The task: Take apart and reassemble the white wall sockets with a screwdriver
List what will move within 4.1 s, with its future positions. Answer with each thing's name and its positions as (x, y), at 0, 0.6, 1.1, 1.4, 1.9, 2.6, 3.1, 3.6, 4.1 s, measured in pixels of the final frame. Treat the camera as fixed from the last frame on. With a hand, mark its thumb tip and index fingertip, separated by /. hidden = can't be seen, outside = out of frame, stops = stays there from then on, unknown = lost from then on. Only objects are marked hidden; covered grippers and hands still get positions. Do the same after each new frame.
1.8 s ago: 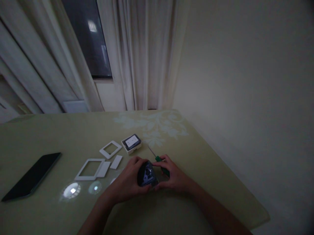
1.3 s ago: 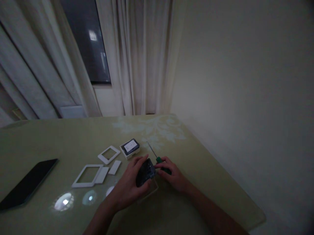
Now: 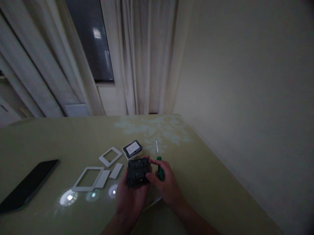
green-handled screwdriver: (159, 160) (156, 161) (156, 162) (154, 163) (150, 162) (150, 159) (152, 166) (151, 167) (154, 158)
black switch module: (138, 172) (137, 172) (140, 173) (142, 174) (142, 177) (146, 179) (145, 181) (145, 182) (150, 176)
left hand: (133, 167)/(139, 158) (134, 171)/(134, 155) (135, 167)/(140, 156) (135, 168)/(141, 158) (136, 171)/(141, 159) (141, 167)/(146, 163) (146, 166)/(146, 164) (140, 165)/(143, 167) (104, 151)/(107, 160)
right hand: (147, 173)/(150, 162) (146, 172)/(148, 171) (148, 171)/(151, 175) (145, 177)/(151, 176) (148, 174)/(151, 175) (154, 172)/(154, 172) (149, 176)/(153, 174) (150, 175)/(153, 174) (158, 169)/(159, 174)

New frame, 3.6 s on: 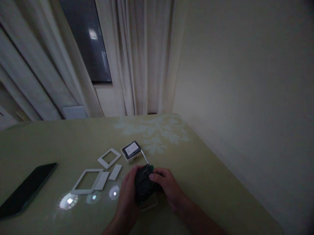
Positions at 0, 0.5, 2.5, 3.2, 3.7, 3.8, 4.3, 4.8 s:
green-handled screwdriver: (151, 167) (153, 158) (159, 155) (156, 166) (157, 170) (157, 170) (158, 167) (157, 167)
black switch module: (145, 183) (150, 176) (155, 170) (145, 177) (148, 194) (147, 194) (148, 189) (148, 192)
left hand: (139, 165)/(142, 167) (103, 153)/(105, 162) unknown
right hand: (149, 175)/(152, 174) (157, 169)/(158, 174) (161, 164)/(162, 169) (158, 166)/(156, 179) (152, 181)/(156, 185) (152, 181)/(156, 186) (150, 181)/(155, 183) (150, 181)/(154, 186)

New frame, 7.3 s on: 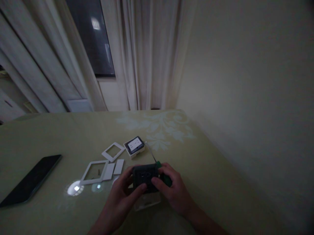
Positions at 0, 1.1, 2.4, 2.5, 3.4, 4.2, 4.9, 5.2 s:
green-handled screwdriver: (158, 165) (160, 164) (158, 164) (158, 164) (157, 164) (154, 170) (155, 168) (151, 171)
black switch module: (146, 178) (152, 194) (128, 165) (127, 164) (119, 156) stops
white socket back box: (148, 200) (162, 206) (131, 171) (130, 170) (121, 163) stops
left hand: (146, 183)/(142, 168) (148, 201)/(156, 176) (124, 171)/(129, 158) (125, 168)/(129, 156) (152, 160)/(152, 152) (158, 174)/(159, 166) (154, 169)/(152, 157) (155, 172)/(149, 163)
right hand: (153, 179)/(152, 176) (156, 172)/(154, 175) (154, 175)/(152, 170) (154, 175)/(152, 171) (155, 175)/(155, 159) (153, 175)/(155, 166) (151, 179)/(150, 173) (150, 181)/(151, 177)

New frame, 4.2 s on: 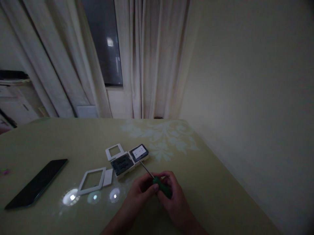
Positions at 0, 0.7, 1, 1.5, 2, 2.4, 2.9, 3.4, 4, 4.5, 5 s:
green-handled screwdriver: (156, 181) (157, 179) (153, 182) (156, 181) (159, 181) (177, 165) (180, 162) (174, 167) (169, 172) (170, 175) (171, 179)
black switch module: (122, 164) (122, 164) (122, 164) (122, 164) (122, 164) (121, 160) (125, 174) (159, 209) (159, 199) (142, 184) (157, 184)
white socket back box: (124, 171) (124, 171) (124, 171) (124, 171) (124, 171) (125, 159) (131, 180) (166, 220) (158, 208) stops
left hand: (160, 186)/(161, 178) (157, 180)/(155, 168) (158, 183)/(152, 174) (154, 181)/(154, 165) (157, 180)/(157, 172) (135, 166)/(135, 163) (128, 181)/(123, 166) outside/(165, 194) (158, 187)/(161, 194) (136, 165)/(140, 173) (150, 176)/(153, 174)
right hand: (155, 186)/(157, 177) (153, 191)/(153, 184) (152, 193)/(153, 189) (154, 189)/(154, 186) (158, 183)/(153, 185) (174, 165)/(175, 165) (178, 161)/(180, 160) (171, 166)/(172, 164) (166, 174)/(166, 168) (162, 181)/(164, 171) (164, 190)/(163, 179)

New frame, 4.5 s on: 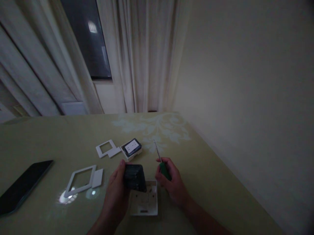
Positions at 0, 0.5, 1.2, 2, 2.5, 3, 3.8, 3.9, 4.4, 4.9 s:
green-handled screwdriver: (162, 166) (164, 170) (165, 173) (167, 169) (163, 178) (160, 189) (161, 180) (163, 176) (162, 169) (162, 169)
black switch module: (134, 178) (149, 176) (151, 179) (150, 172) (145, 180) (145, 195) (148, 184) (148, 180) (148, 181) (149, 184)
white socket back box: (146, 200) (146, 200) (146, 200) (146, 200) (146, 200) (146, 200) (151, 194) (152, 190) (147, 190) (150, 194)
left hand: (127, 159)/(132, 167) (142, 169)/(146, 167) (142, 171)/(148, 169) (142, 170)/(145, 166) (137, 196)/(143, 165) (135, 213)/(143, 177) unknown
right hand: (155, 173)/(157, 163) (157, 181)/(156, 170) (159, 181)/(158, 177) (157, 171)/(159, 170) (157, 183)/(155, 181) (157, 211)/(154, 198) (158, 196)/(154, 179) (158, 187)/(156, 173) (157, 175)/(155, 168) (156, 172)/(156, 170)

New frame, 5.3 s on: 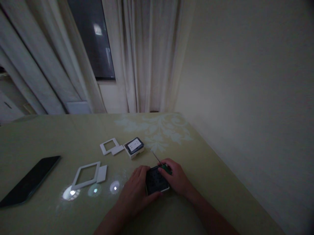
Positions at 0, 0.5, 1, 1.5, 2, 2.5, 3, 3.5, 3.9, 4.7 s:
green-handled screwdriver: (163, 166) (165, 163) (165, 162) (167, 159) (166, 161) (166, 161) stops
small metal screw: hidden hidden hidden hidden (140, 165) (143, 172) (144, 174) (147, 183) (147, 185) hidden
left hand: (159, 194)/(154, 174) (121, 165)/(118, 162) (82, 189)/(86, 180) (89, 176)/(92, 180) (139, 164)/(142, 162) (142, 173)/(146, 173) (142, 173)/(145, 174) (147, 181)/(146, 185) (145, 183)/(146, 186) (143, 187)/(146, 192)
right hand: (159, 168)/(159, 166) (161, 164)/(160, 163) (161, 165)/(159, 162) (164, 161)/(161, 156) (162, 164)/(160, 155) (162, 165)/(161, 163) (159, 168)/(159, 166) (161, 166)/(160, 164) stops

